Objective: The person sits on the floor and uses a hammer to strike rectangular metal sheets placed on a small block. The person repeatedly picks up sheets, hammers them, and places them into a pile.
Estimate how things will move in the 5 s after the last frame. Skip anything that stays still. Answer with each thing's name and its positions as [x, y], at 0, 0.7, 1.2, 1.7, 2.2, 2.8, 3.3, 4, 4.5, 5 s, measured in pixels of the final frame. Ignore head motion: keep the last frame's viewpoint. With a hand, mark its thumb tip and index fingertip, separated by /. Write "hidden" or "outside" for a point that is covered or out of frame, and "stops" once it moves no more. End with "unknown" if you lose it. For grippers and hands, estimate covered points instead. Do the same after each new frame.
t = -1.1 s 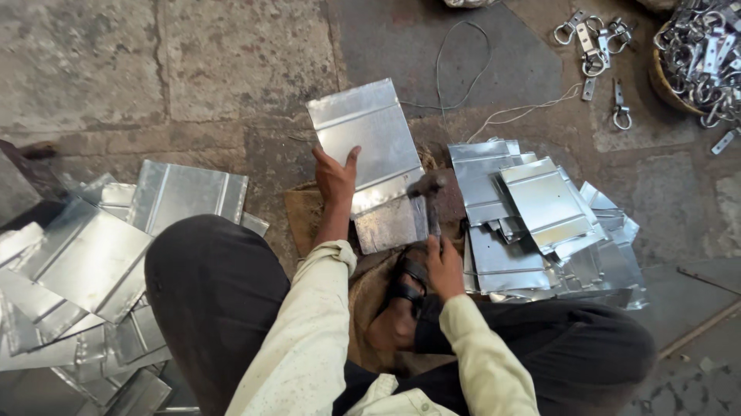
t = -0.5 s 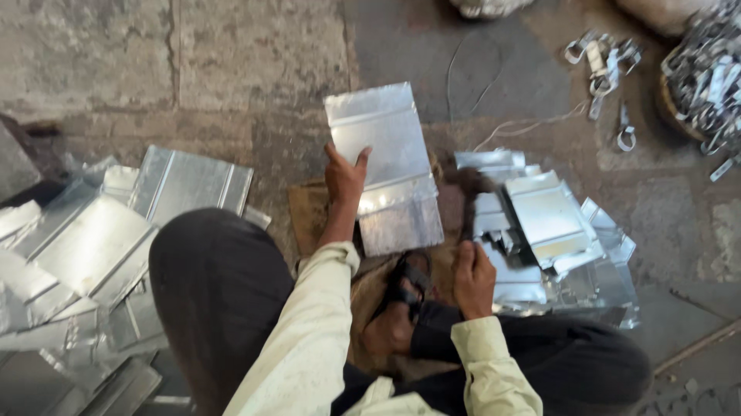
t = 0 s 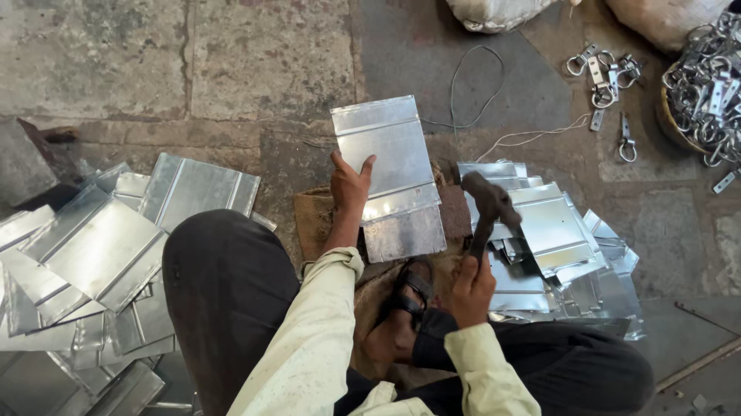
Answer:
hammer: [484, 229] [460, 218] [458, 233] [471, 239] [461, 242] [412, 249] [433, 241] [440, 238] [436, 244] [436, 244]
ribbed rectangular metal sheet: [384, 157] [385, 154] [389, 162] [390, 162] [389, 161] [385, 160] [356, 158] [199, 215] [201, 203] [201, 203]
left hand: [374, 159]/[337, 153] [373, 158]/[339, 150] [374, 162]/[339, 155] [374, 161]/[341, 155] [374, 162]/[340, 154] [369, 161]/[333, 154] [344, 167]/[304, 168] [226, 245]/[222, 258] [330, 206]/[304, 188] [378, 204]/[362, 184]
right hand: [462, 259]/[458, 262] [456, 260]/[452, 265] [452, 274]/[446, 276] [456, 277]/[451, 274] [441, 280]/[436, 272] [420, 277]/[417, 279] [434, 261]/[423, 285] [438, 252]/[462, 251] [537, 229]/[555, 246] [549, 253]/[549, 262]

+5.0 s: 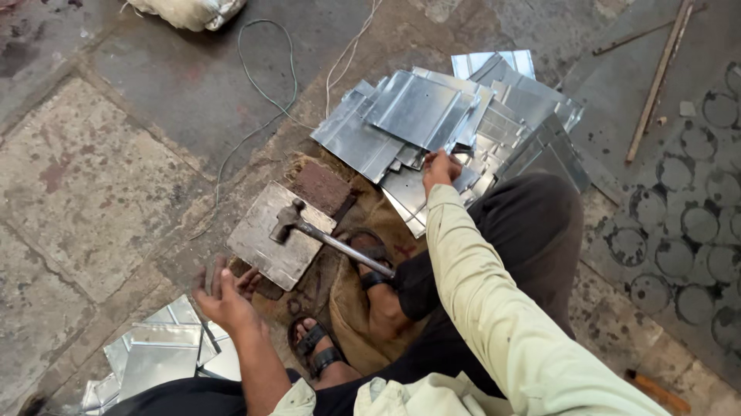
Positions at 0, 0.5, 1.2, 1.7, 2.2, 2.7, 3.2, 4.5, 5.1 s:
hammer: [322, 238] [322, 238] [322, 238] [322, 238] [322, 238] [318, 250] [302, 239] [301, 247] [308, 254]
ribbed metal sheet with a small hole: [421, 111] [407, 114] [252, 178] [245, 250] [245, 248] [233, 255] [238, 269] [219, 239] [226, 237]
left hand: [223, 273]/[202, 269] [233, 265]/[217, 261] [204, 287]/[214, 270] [238, 298]/[230, 298] [284, 274]/[279, 282] [288, 274]/[280, 282] [182, 283]/[171, 282] [158, 254]/[152, 254] [167, 257]/[154, 251]
right hand: [440, 146]/[448, 152] [408, 159]/[412, 163] [299, 224]/[291, 220] [294, 249]/[306, 240] [328, 240]/[337, 241] [318, 260]/[322, 267] [334, 278]/[338, 256] [335, 270]/[346, 282] [343, 273]/[351, 280]

